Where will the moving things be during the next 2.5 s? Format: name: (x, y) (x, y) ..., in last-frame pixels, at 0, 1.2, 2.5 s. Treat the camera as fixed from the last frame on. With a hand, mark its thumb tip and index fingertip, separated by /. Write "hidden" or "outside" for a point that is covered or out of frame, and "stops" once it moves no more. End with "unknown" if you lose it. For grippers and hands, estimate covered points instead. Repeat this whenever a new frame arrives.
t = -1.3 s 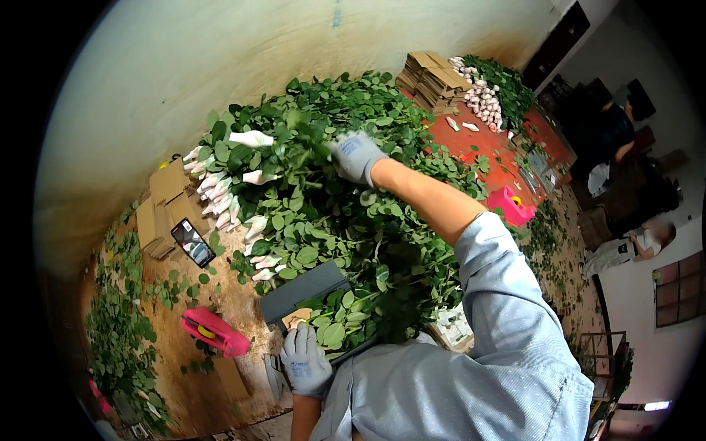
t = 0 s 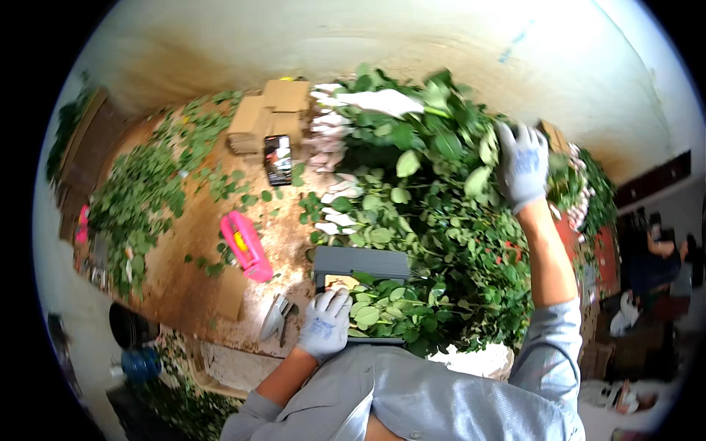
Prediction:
long-stem rose with white-sleeved bud: (436, 114) (404, 100) (404, 100)
long-stem rose with white-sleeved bud: hidden (396, 190) (371, 284)
right hand: (503, 146)/(495, 124) (431, 187)/(426, 179) (409, 292)/(408, 285)

